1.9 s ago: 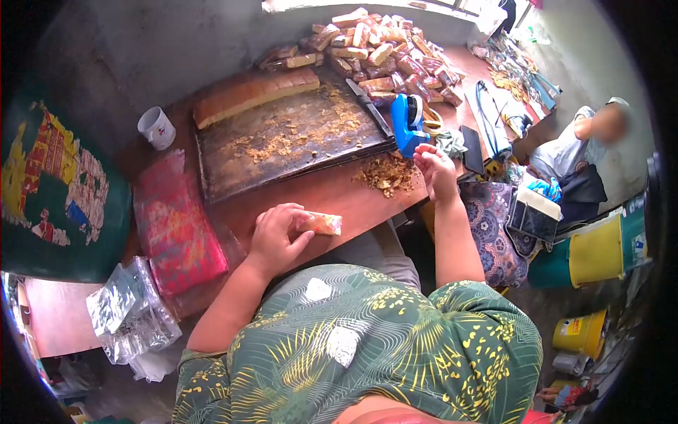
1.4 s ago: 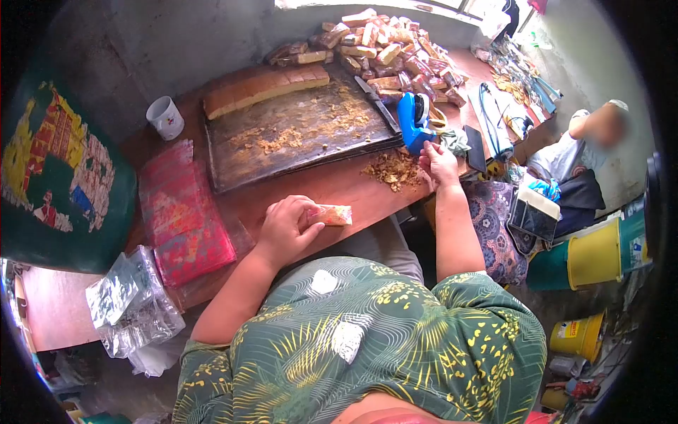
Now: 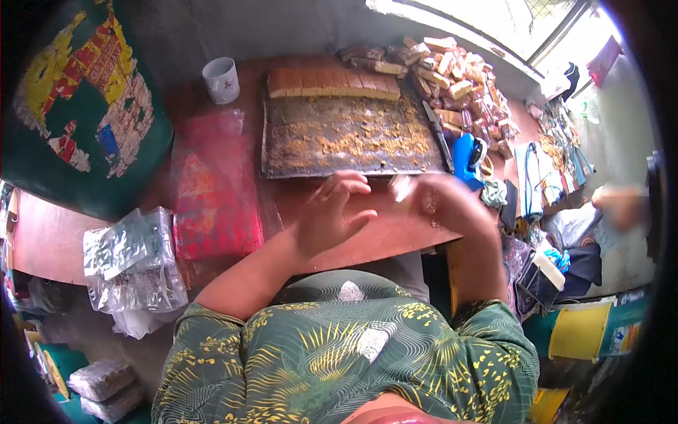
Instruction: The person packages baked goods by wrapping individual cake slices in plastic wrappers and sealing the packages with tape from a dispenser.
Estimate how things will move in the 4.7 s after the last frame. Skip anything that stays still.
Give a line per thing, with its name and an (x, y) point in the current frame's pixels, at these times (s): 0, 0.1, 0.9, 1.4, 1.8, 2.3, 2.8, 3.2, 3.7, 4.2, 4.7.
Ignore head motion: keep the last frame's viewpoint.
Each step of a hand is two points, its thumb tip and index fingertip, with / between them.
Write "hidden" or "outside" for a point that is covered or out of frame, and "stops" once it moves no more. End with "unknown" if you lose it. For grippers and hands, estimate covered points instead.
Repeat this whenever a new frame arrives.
wrapped cake slice: (404, 189) (474, 60) hidden hidden hidden hidden hidden hidden hidden hidden hidden
wrapped cake slice: (388, 68) (388, 68) (382, 65) (397, 19) hidden hidden hidden hidden hidden hidden hidden
golden cake slice: (369, 86) (369, 86) (369, 86) (369, 86) (361, 88) (380, 93) (368, 131) stops
golden cake slice: (381, 87) (381, 87) (381, 87) (381, 87) (373, 92) (389, 94) (376, 123) stops
golden cake slice: (393, 89) (393, 89) (393, 89) (393, 89) (383, 95) (388, 104) (394, 115) stops
left hand: (371, 214)/(365, 190) (356, 183)/(349, 164) (353, 187)/(354, 174) (356, 191)/(354, 178) (358, 194)/(356, 183) (356, 198)/(355, 186) (356, 194)/(356, 184) (363, 202)/(367, 196) (367, 295)/(371, 285) (297, 302)/(298, 287) (277, 335)/(276, 324)
right hand: (418, 203)/(421, 195) (479, 102)/(485, 98) (394, 75)/(380, 60) (366, 55)/(374, 53) (348, 69)/(363, 63) (378, 90)/(382, 70) (417, 230)/(411, 224) (425, 359)/(421, 358) (428, 352)/(424, 352) (419, 333)/(414, 335) (410, 330)/(406, 331)

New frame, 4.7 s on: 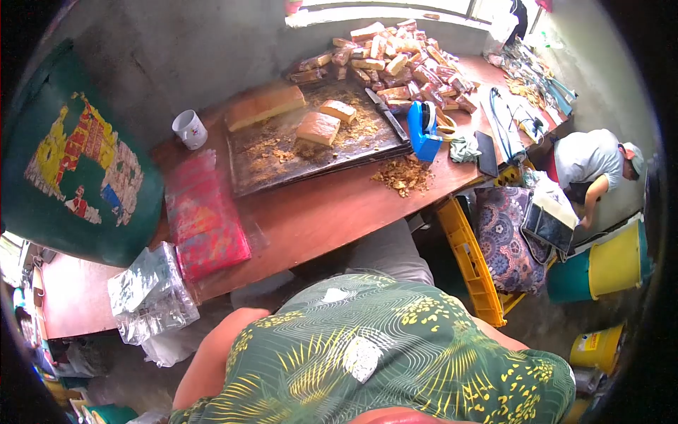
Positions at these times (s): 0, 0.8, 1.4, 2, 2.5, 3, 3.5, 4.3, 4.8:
left hand: (277, 330)/(276, 321) (254, 329)/(250, 320) (258, 317)/(257, 309) (313, 293)/(312, 285) (305, 296)/(304, 277) (360, 283)/(369, 276) (353, 294)/(359, 290) (344, 301)/(360, 290) (297, 296)/(300, 275)
right hand: (425, 308)/(422, 310) (290, 300)/(305, 290) (452, 288)/(449, 288) (450, 275)/(424, 280) (423, 260)/(412, 270) (433, 267)/(426, 269) (471, 263)/(455, 246) (422, 304)/(411, 274) (410, 277)/(397, 243)

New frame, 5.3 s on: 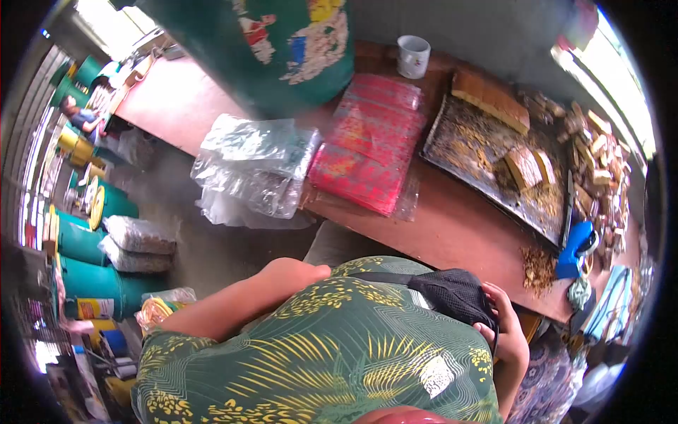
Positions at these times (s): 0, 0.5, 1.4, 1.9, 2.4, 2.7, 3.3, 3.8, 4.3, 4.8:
left hand: (325, 285)/(316, 286) (401, 269)/(395, 264) (392, 300)/(408, 288) (303, 298)/(308, 285) (399, 271)/(403, 268) (358, 270)/(357, 265) (304, 282)/(298, 280) (394, 269)/(393, 266) (374, 265)/(379, 256) (367, 267)/(368, 261)
right hand: (471, 332)/(484, 289) (482, 358)/(484, 351) (468, 358)/(471, 349) (439, 321)/(436, 313) (449, 316)/(448, 311) (447, 310)/(447, 306) (441, 301)/(442, 298) (444, 309)/(446, 306) (442, 307)/(444, 304) (436, 294)/(439, 291)

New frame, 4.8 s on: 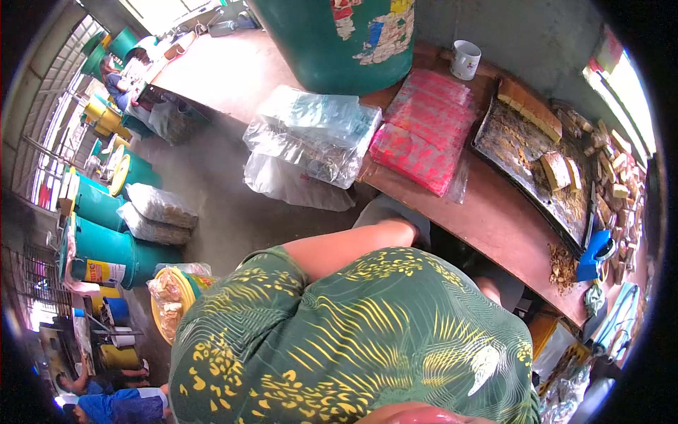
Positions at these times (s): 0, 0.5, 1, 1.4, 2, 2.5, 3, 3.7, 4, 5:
golden cake slice: (551, 172) (551, 172) (551, 172) (551, 172) (551, 172) (551, 172) (548, 173) (559, 179) (566, 233) (530, 223)
clear red-printed plastic wrapper: hidden hidden hidden hidden hidden hidden (450, 82) (429, 123) (434, 128) (491, 220)
left hand: (408, 250)/(408, 244) (333, 302)/(334, 297) (412, 250)/(406, 245) (413, 217)/(413, 214) outside outside outside (453, 134)/(437, 121) (448, 129)/(437, 129) (474, 220)/(483, 183)
right hand: (469, 283)/(471, 283) (470, 277)/(471, 277) (473, 277)/(473, 278) (549, 293)/(547, 276) (604, 257)/(610, 231) (560, 178)/(569, 163) (555, 175)/(558, 154) (561, 201)/(570, 186) (568, 246)/(568, 233) (525, 241)/(540, 221)

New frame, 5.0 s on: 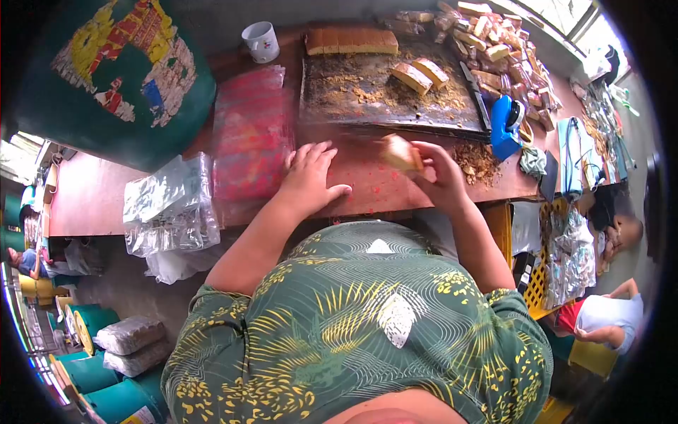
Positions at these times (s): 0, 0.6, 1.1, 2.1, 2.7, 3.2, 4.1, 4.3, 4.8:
golden cake slice: (402, 155) (364, 167) (364, 167) (371, 169) (368, 171) (369, 175) (393, 173) stops
clear red-printed plastic wrapper: (358, 180) (356, 179) (361, 155) (372, 167) (372, 171) (370, 175) (396, 175) stops
left hand: (345, 189)/(332, 150) (344, 186)/(332, 145) (364, 135)/(358, 127) (340, 167)/(345, 161) (335, 167)/(331, 163) (338, 178)/(336, 178) (395, 196)/(394, 154) (392, 193)/(393, 152) (393, 193)/(397, 156)
right hand: (409, 174)/(413, 145) (385, 185)/(381, 150) (397, 194)/(397, 186) (397, 166)/(397, 166) (402, 172)/(409, 166) (402, 178)/(397, 175) (411, 199)/(406, 170) (510, 138)/(521, 131) (508, 149)/(510, 159)

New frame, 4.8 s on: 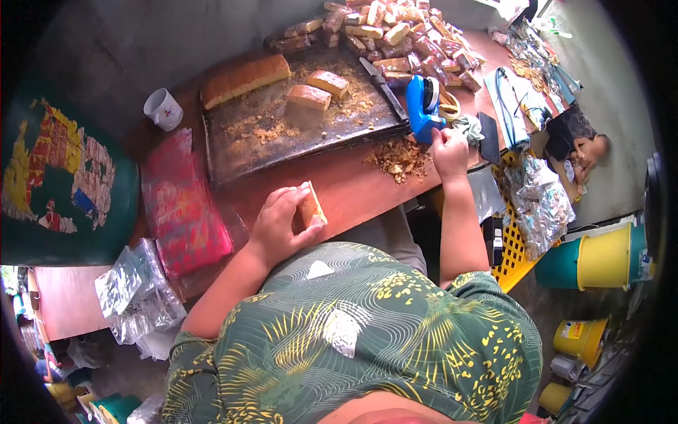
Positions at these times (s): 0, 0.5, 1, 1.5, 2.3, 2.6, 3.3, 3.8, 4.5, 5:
golden cake slice: (309, 96) (309, 96) (309, 96) (309, 96) (336, 133) (355, 148) (355, 147) (302, 186) (320, 173) (314, 182)
clear red-printed plastic wrapper: (185, 204) (185, 204) (185, 204) (189, 200) (188, 204) (187, 206) (282, 195) (278, 200) (284, 202) (278, 205)
left hand: (317, 225)/(307, 190) (314, 226)/(301, 192) (297, 180)/(296, 155) (187, 196)/(178, 194) (178, 193)/(176, 200) (175, 192)/(178, 194) (329, 242)/(331, 218) (288, 238)/(266, 208) (276, 192)/(267, 188) (270, 202)/(244, 182)
right hand: (432, 130)/(438, 139) (313, 230)/(312, 219) (314, 225)/(295, 179) (320, 81)/(325, 68) (339, 150)/(346, 125) (355, 166)/(365, 142) (355, 166)/(367, 139) (310, 198)/(306, 166) (322, 181)/(321, 159) (317, 191)/(314, 168)

